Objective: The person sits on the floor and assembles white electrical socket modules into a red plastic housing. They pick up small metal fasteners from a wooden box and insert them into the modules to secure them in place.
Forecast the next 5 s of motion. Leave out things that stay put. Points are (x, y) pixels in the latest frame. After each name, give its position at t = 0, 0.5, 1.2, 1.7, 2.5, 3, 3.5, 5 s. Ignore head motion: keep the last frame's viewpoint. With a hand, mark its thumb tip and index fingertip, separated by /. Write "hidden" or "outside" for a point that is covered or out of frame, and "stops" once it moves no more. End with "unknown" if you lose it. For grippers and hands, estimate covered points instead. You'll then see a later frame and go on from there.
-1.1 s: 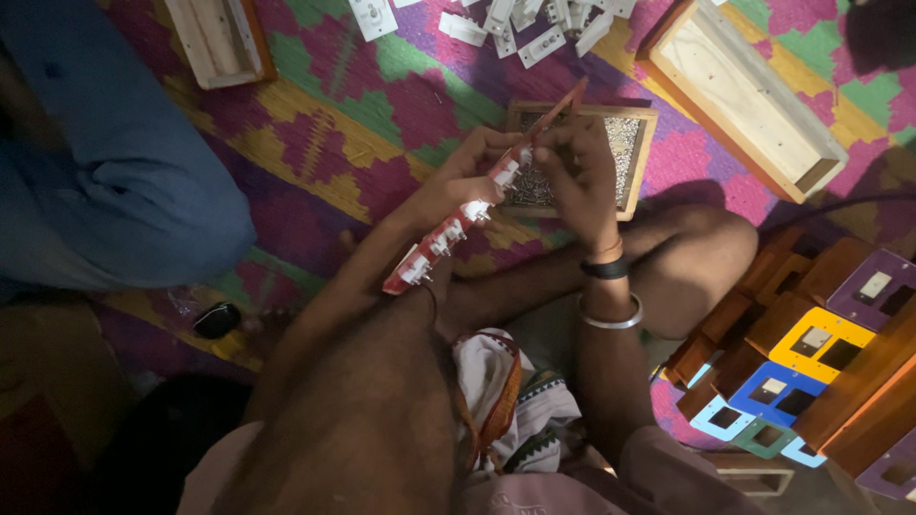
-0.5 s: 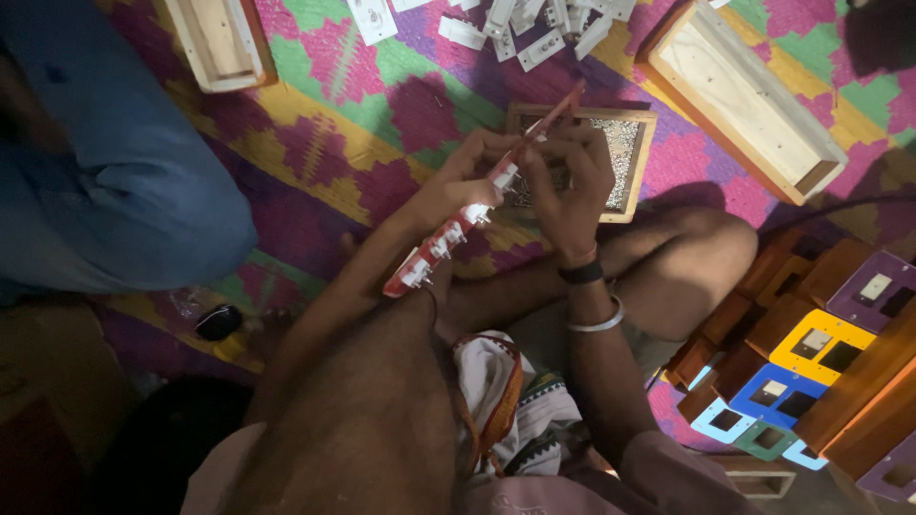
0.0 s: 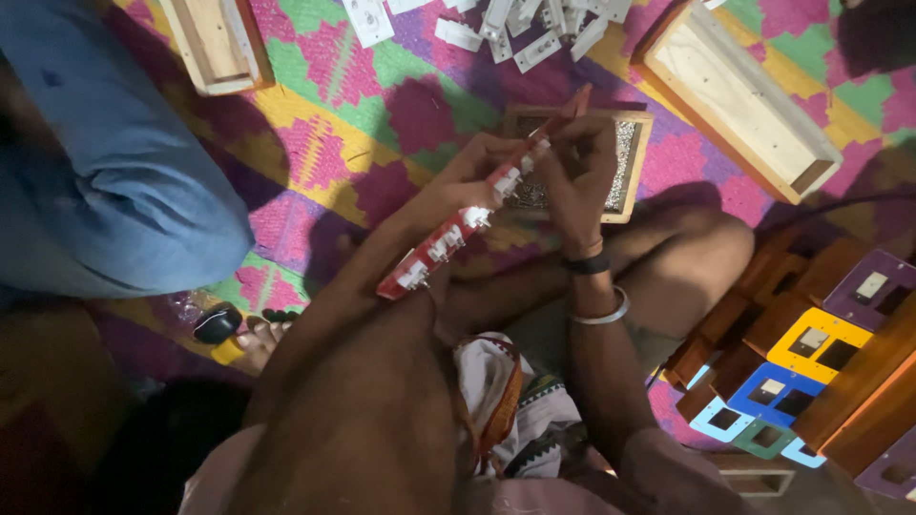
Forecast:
red plastic switchboard housing: (484, 195) (484, 194) (415, 188) (410, 222) (454, 188) (494, 122) (518, 25) (530, 104)
white socket module: hidden hidden hidden hidden (566, 174) (625, 137) (686, 74) (680, 141)
left hand: (495, 201)/(521, 151) (491, 195)/(515, 146) (433, 206)/(406, 119) (444, 238)/(425, 159) (456, 222)/(508, 147) (478, 175)/(564, 78) (525, 111)/outside (539, 165)/(610, 61)
right hand: (542, 151)/(570, 133) (599, 120)/(590, 131) (537, 26)/outside (370, 58)/(358, 4) (577, 174)/(552, 138) (665, 138)/(644, 125) (734, 94)/(715, 114) (692, 184)/(693, 179)

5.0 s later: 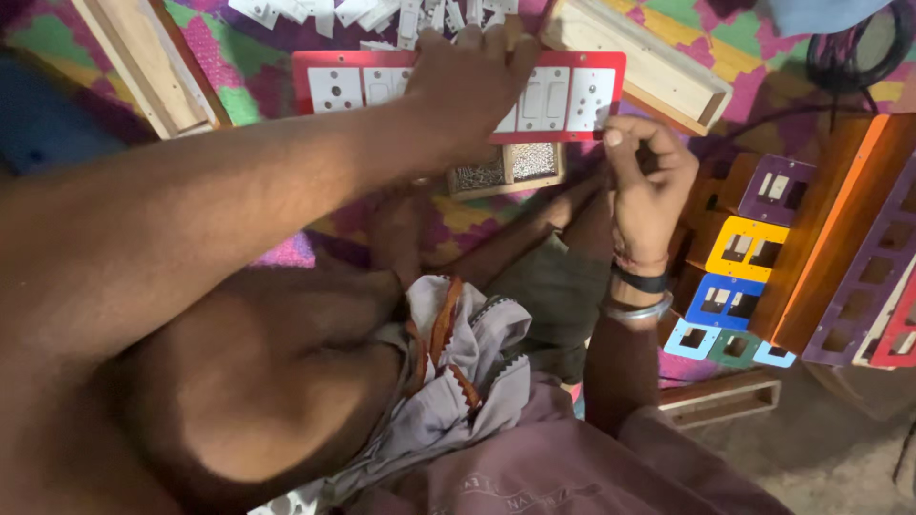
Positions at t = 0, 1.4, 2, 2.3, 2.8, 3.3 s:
red plastic switchboard housing: (458, 96) (451, 81) (448, 96) (465, 101) (472, 105) (473, 111)
white socket module: (591, 100) (583, 49) (579, 75) (593, 113) stops
left hand: (479, 147)/(516, 45) (482, 137)/(495, 13) (485, 156)/(503, 16) (490, 155)/(529, 51) (492, 151)/(528, 56) (487, 161)/(523, 63)
right hand: (612, 135)/(613, 130) (492, 161)/(498, 136) (498, 153)/(496, 143) (628, 93)/(631, 88) (612, 86)/(616, 86) (618, 83)/(622, 74)

